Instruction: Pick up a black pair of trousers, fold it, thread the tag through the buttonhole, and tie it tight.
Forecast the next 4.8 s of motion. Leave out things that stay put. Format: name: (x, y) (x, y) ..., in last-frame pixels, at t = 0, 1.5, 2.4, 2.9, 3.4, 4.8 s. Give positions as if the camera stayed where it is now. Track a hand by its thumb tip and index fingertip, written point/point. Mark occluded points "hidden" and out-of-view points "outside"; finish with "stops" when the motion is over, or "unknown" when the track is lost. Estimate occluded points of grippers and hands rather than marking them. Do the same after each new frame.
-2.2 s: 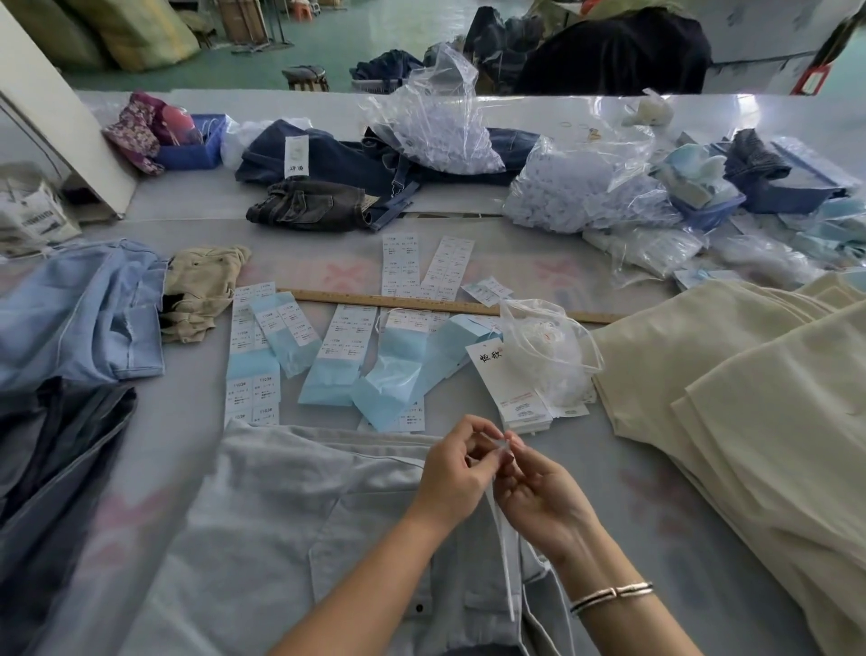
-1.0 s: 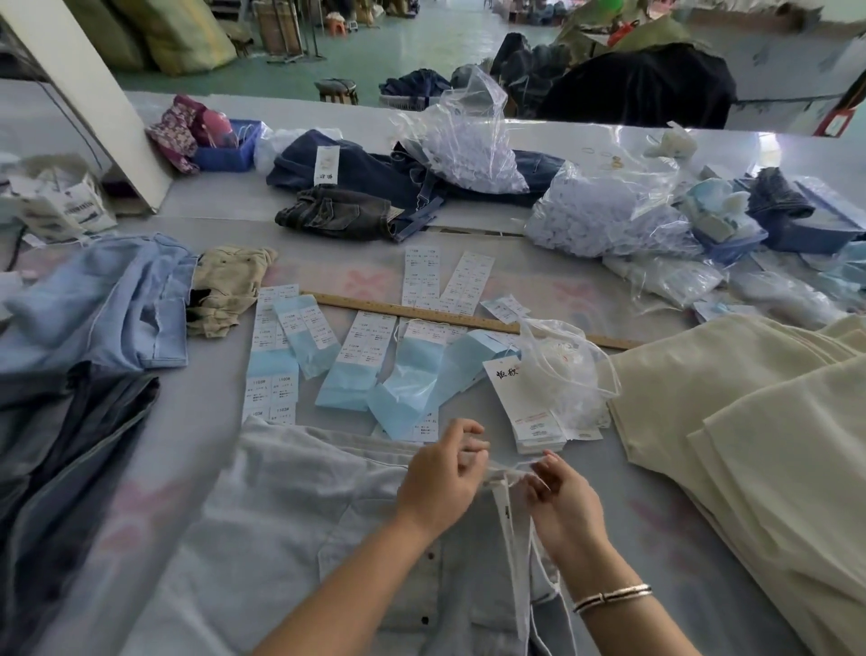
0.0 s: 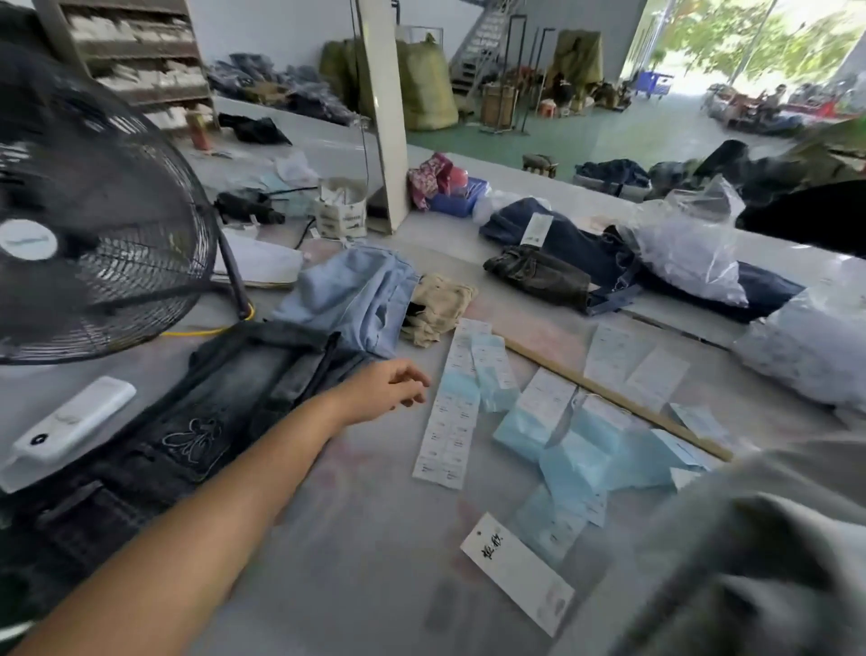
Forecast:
black embroidered jeans: (183, 433) hidden (478, 557) (467, 556) (452, 539) (493, 597)

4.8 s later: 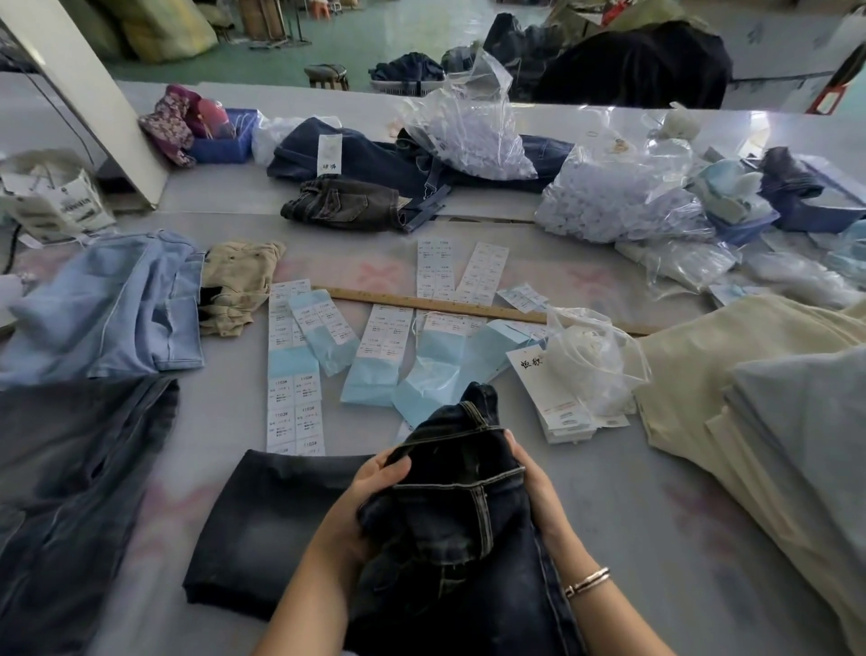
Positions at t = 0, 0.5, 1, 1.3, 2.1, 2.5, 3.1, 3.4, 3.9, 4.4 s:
black embroidered jeans: (399, 541) (394, 543) (386, 532) (387, 532) (375, 491) stops
white hang tag: hidden hidden (540, 375) (540, 377) (543, 384) (403, 399) (399, 418) stops
small white size sticker: hidden hidden hidden hidden hidden hidden (394, 352) (394, 352) (391, 352) (400, 320)
left hand: (423, 463)/(440, 447) (482, 482)/(482, 461) (492, 528)/(480, 462) (492, 532)/(482, 465) (490, 499)/(481, 462) (403, 380)/(414, 389) (388, 400)/(394, 380) (392, 401)/(394, 404) (391, 399)/(394, 400) (386, 399)/(385, 375)
right hand: (494, 437)/(471, 435) (525, 462)/(507, 463) (551, 406)/(548, 399) (552, 409)/(557, 413) (553, 390)/(563, 412) (389, 425)/(388, 434) (393, 360)/(396, 354) (391, 356)/(394, 363) (392, 358)/(395, 365) (404, 316)/(408, 321)

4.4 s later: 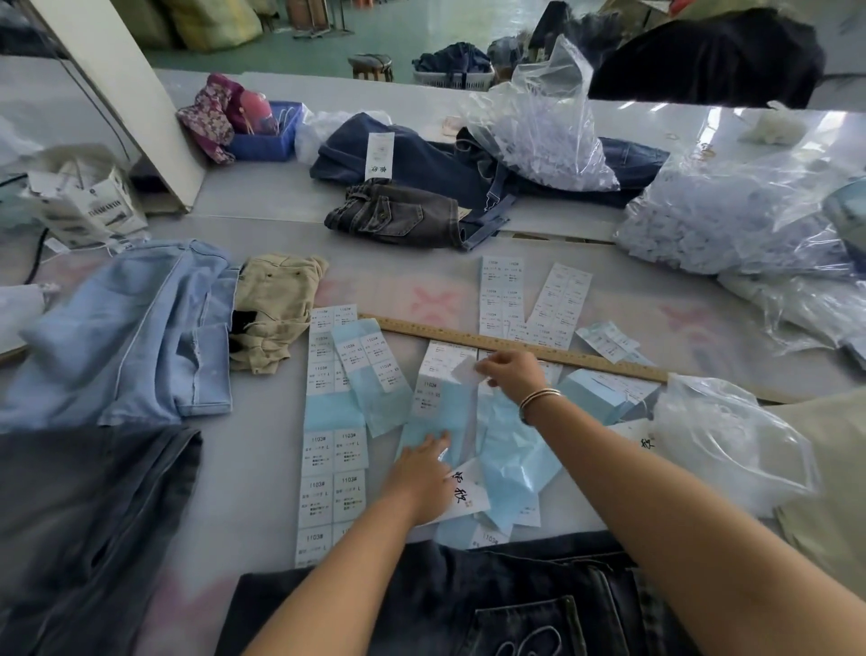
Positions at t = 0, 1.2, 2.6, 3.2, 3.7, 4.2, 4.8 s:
white hang tag: (464, 492) (567, 552) (741, 491) (723, 442) (674, 461) (709, 439) (672, 476)
small white size sticker: (468, 372) (575, 553) (747, 488) (731, 442) (679, 462) (713, 438) (674, 475)
clear bag of tag strings: (731, 444) (731, 444) (788, 460) (822, 483) (722, 465) (809, 472) (728, 457)
left hand: (448, 471)/(444, 435) (559, 515)/(582, 513) (739, 459)/(757, 460) (721, 415)/(738, 422) (683, 434)/(700, 437) (692, 412)/(725, 419) (668, 452)/(689, 453)
right hand: (474, 368)/(477, 373) outside/(603, 625) (778, 401)/(778, 418) (815, 433)/(836, 464) (709, 427)/(709, 435) (808, 385)/(830, 403) (711, 410)/(709, 438)

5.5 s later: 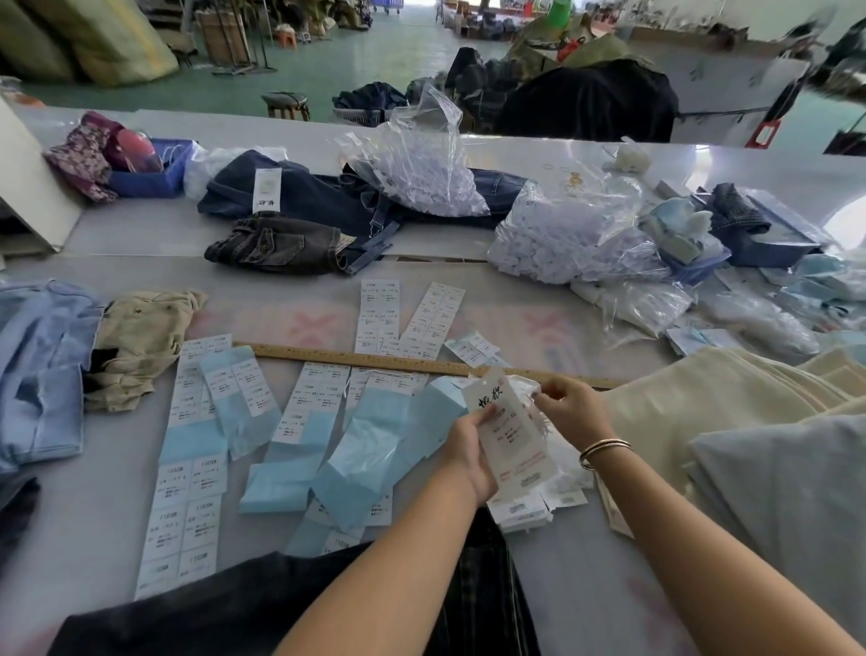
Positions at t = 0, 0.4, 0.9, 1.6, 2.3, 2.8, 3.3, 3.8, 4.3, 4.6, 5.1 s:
white hang tag: (509, 436) (506, 437) (472, 444) (490, 441) (487, 452) (495, 483) (527, 455) (535, 464) (453, 511) (407, 578) (396, 654)
small white size sticker: (509, 434) (506, 436) (473, 444) (490, 439) (487, 449) (496, 480) (484, 488) (470, 497) (453, 507) (406, 572) (396, 652)
white tag string: hidden hidden hidden hidden hidden hidden hidden (546, 390) (490, 393) (437, 561) (410, 571)
clear bag of tag strings: (552, 440) (557, 445) (523, 427) (532, 404) (539, 427) (533, 425) (544, 425) (549, 426) (543, 438) stops
left hand: (502, 409)/(521, 408) (501, 412)/(517, 412) (466, 423)/(485, 424) (487, 412)/(512, 411) (483, 423)/(499, 421) (502, 445)/(509, 454) (523, 447)/(512, 455) (522, 457)/(522, 445) (467, 458)/(491, 452) (403, 529)/(430, 526) unknown
right hand: (532, 397)/(537, 404) (543, 395)/(532, 404) (498, 418)/(527, 423) (543, 396)/(554, 397) (550, 417)/(562, 438) (517, 401)/(519, 409) (534, 403)/(540, 402) (548, 361)/(551, 371) (493, 386)/(476, 391) (456, 549)/(431, 560) (417, 547)/(385, 555)

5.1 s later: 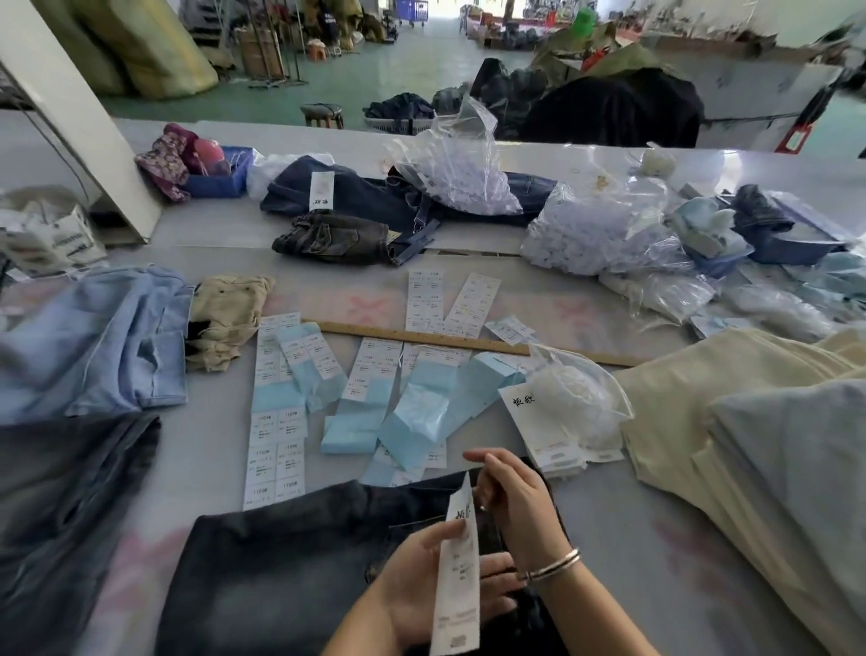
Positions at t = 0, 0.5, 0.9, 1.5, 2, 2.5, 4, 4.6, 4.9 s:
white hang tag: (471, 533) (467, 592) (465, 606) (458, 612) (466, 615) (463, 631) (469, 630) stops
small white size sticker: (471, 531) (469, 596) (468, 606) (458, 613) (466, 613) (457, 631) (471, 633) stops
white tag string: (480, 473) (491, 512) (499, 544) (515, 601) (529, 575) (523, 616) (531, 629) (531, 617) (533, 609)
right hand: (484, 458)/(462, 459) (463, 549)/(466, 562) (484, 539)/(477, 547) (493, 539)/(484, 510) (500, 530)/(509, 505) (522, 541)/(510, 509) (512, 559)/(512, 575) (516, 566)/(511, 577) (513, 559)/(506, 574)

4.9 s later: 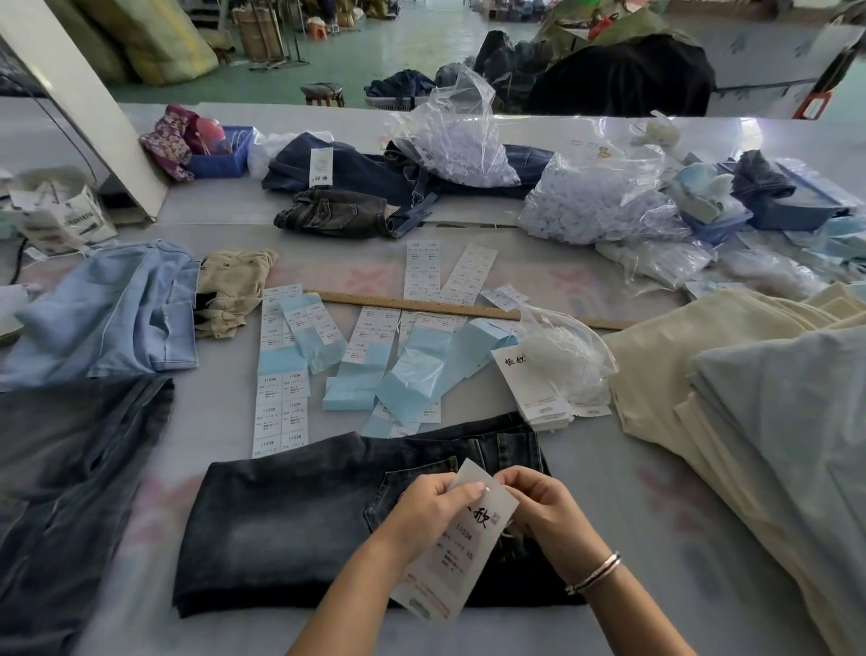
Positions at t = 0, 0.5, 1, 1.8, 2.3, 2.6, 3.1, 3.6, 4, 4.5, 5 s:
white hang tag: (456, 544) (460, 545) (463, 557) (458, 562) (458, 551) (458, 551) (454, 556) (459, 553) (494, 596) (573, 638) (548, 630)
small white size sticker: (457, 545) (457, 549) (465, 556) (458, 555) (455, 551) (455, 551) (453, 556) (460, 558) (496, 593) (578, 649) (549, 639)
white tag string: (509, 527) (515, 541) (521, 553) (506, 545) (510, 539) (507, 539) (515, 526) (523, 513) (529, 505) (562, 529) (530, 522)
left hand: (479, 480)/(485, 507) (476, 480)/(470, 506) (482, 484)/(482, 508) (472, 486)/(488, 511) (474, 481)/(485, 492) (480, 483)/(487, 493) (478, 492)/(487, 503) (478, 490)/(461, 511) (504, 520)/(505, 535) (527, 518)/(522, 496) (513, 506)/(512, 514)
right hand: (492, 485)/(486, 499) (497, 474)/(474, 490) (506, 493)/(489, 507) (490, 487)/(480, 500) (484, 488)/(478, 499) (485, 490)/(480, 501) (479, 495)/(473, 501) (475, 493)/(477, 509) (533, 480)/(521, 487) (565, 527)/(549, 533) (530, 516)/(534, 536)

